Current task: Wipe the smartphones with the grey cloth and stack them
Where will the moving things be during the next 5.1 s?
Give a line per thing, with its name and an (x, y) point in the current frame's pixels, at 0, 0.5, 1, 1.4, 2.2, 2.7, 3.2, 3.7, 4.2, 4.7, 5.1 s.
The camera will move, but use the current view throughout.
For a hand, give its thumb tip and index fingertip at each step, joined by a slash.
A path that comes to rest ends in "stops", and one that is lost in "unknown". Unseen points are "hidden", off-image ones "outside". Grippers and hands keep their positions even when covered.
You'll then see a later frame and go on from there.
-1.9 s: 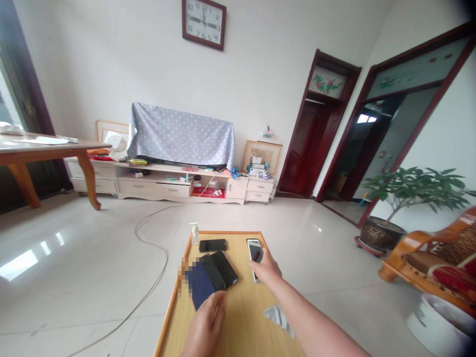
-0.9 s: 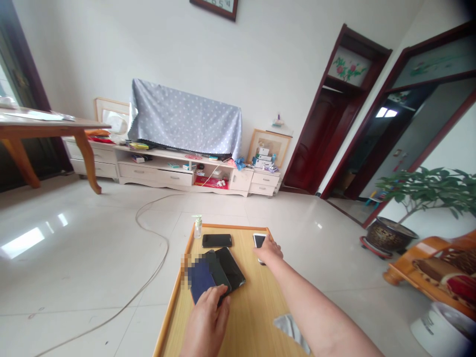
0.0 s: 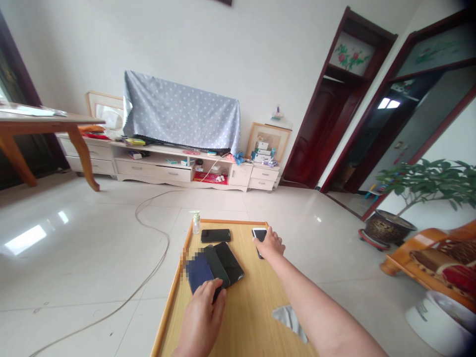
red smartphone with dark blue screen: (200, 276) (199, 280) (193, 308) (200, 329) outside outside outside outside outside outside (235, 356)
large greenish-black smartphone: (216, 266) (214, 267) (208, 316) hidden hidden (182, 300) (191, 280) stops
black smartphone: (230, 262) (230, 262) (230, 262) (230, 262) (230, 262) (223, 267) (215, 273) stops
grey cloth: (289, 320) (289, 320) (289, 320) (289, 320) (289, 320) (289, 320) (289, 320) (285, 316) (261, 316) (249, 323) (246, 312)
left hand: (224, 293)/(224, 285) (210, 295)/(198, 278) (205, 345)/(204, 311) outside/(217, 351) outside/(229, 335) (213, 342)/(209, 321) (210, 341)/(205, 323) outside/(223, 350) outside/(225, 342) outside outside
right hand: (256, 238)/(269, 227) (222, 281)/(218, 277) (216, 331)/(209, 328) outside (252, 324)/(251, 306) (227, 301)/(232, 284) (231, 320)/(230, 301) (297, 325)/(298, 314) (272, 341)/(263, 329) outside/(241, 343) outside/(235, 335)

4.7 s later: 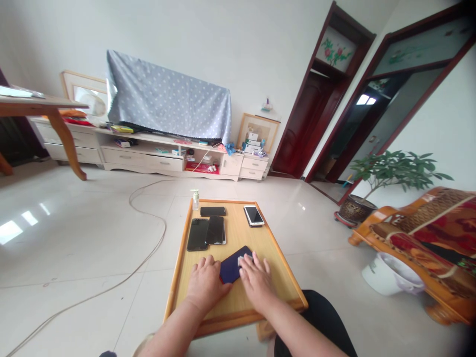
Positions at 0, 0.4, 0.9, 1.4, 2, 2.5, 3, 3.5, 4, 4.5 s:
red smartphone with dark blue screen: (235, 266) (233, 265) (232, 265) (231, 264) (231, 266) (234, 262) (236, 262) (235, 261) (237, 256) (234, 257)
grey cloth: (242, 261) (239, 255) (242, 247) (229, 253) (240, 245) (225, 269) (227, 262) (231, 257) (256, 255) (251, 250)
left hand: (227, 282)/(221, 272) (227, 283)/(221, 271) (227, 282)/(221, 270) (226, 278)/(220, 270) (228, 281)/(220, 271) (224, 281)/(221, 273) (228, 282)/(224, 272) (228, 279)/(223, 273) (228, 270)/(224, 275) (220, 256)/(221, 265)
right hand: (241, 272)/(237, 261) (239, 266)/(233, 257) (239, 254)/(236, 247) (233, 262)/(227, 253) (237, 258)/(235, 248) (229, 285)/(222, 272) (232, 273)/(226, 263) (234, 273)/(228, 262) (259, 255)/(256, 251) (256, 252)/(251, 248)

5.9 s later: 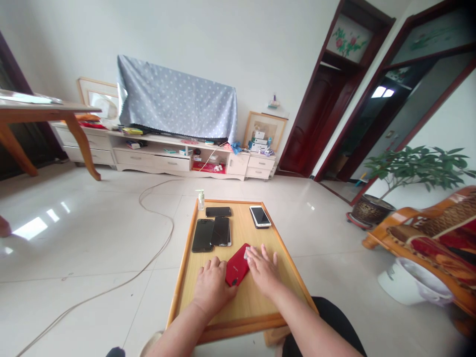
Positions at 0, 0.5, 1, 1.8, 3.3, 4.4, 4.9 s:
red smartphone with dark blue screen: (238, 265) (237, 265) (239, 269) (242, 268) (227, 274) (234, 270) (236, 271)
grey cloth: (247, 254) (247, 251) (250, 251) (255, 284) (238, 253) (235, 270) (239, 269)
left hand: (232, 284)/(227, 271) (232, 285)/(227, 272) (231, 286)/(230, 272) (246, 292)/(241, 272) (222, 289)/(219, 278) (226, 291)/(220, 280) (232, 291)/(223, 279)
right hand: (247, 262)/(242, 254) (247, 256)/(243, 248) (252, 253)/(249, 244) (258, 283)/(256, 284) (234, 265)/(229, 254) (236, 286)/(233, 268) (239, 284)/(236, 266)

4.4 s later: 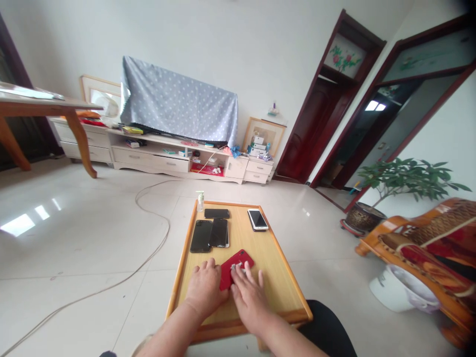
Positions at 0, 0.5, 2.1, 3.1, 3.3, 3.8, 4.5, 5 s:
red smartphone with dark blue screen: (234, 269) (236, 270) (244, 261) (234, 265) (235, 266) (236, 265) (240, 264) (251, 261)
grey cloth: (235, 268) (239, 268) (228, 261) (248, 258) (248, 256) (251, 255) (251, 259) (252, 274)
left hand: (226, 288)/(220, 278) (232, 288)/(223, 277) (220, 275)/(222, 278) (220, 264)/(219, 271) (220, 265)/(219, 271) (231, 288)/(223, 274) (235, 286)/(229, 268) (239, 283)/(236, 265)
right hand: (236, 284)/(233, 266) (239, 281)/(236, 265) (235, 260)/(231, 264) (249, 254)/(248, 255) (251, 256)/(248, 258) (254, 251)/(253, 253) (254, 261)/(251, 264) (248, 294)/(240, 276)

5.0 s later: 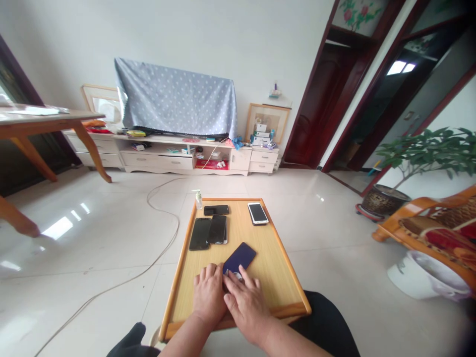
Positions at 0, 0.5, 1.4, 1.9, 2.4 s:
red smartphone with dark blue screen: (239, 261) (240, 266) (243, 266) (237, 271) (241, 265)
grey cloth: (236, 276) (254, 257) (235, 271) (240, 254) (227, 279)
left hand: (225, 283)/(224, 265) (238, 288)/(229, 268) (236, 290)/(229, 272) (236, 291)/(228, 272) (223, 285)/(220, 263)
right hand: (229, 297)/(223, 278) (259, 256)/(254, 247) (241, 279)/(233, 268) (241, 264)/(234, 255) (228, 290)/(219, 278)

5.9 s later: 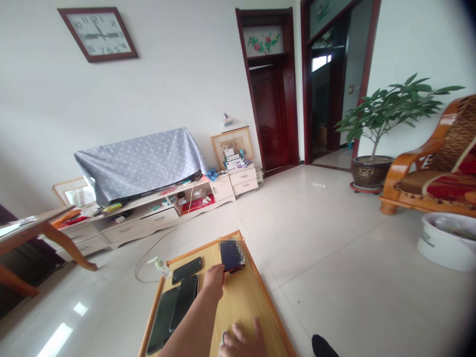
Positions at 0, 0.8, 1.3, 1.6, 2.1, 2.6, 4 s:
black smartphone: (184, 301) (184, 301) (184, 301) (188, 296) (187, 296) (181, 287) outside
grey cloth: (223, 339) (223, 338) (219, 355) outside outside outside outside
right hand: outside/(217, 353) outside/(219, 352) outside outside outside outside outside

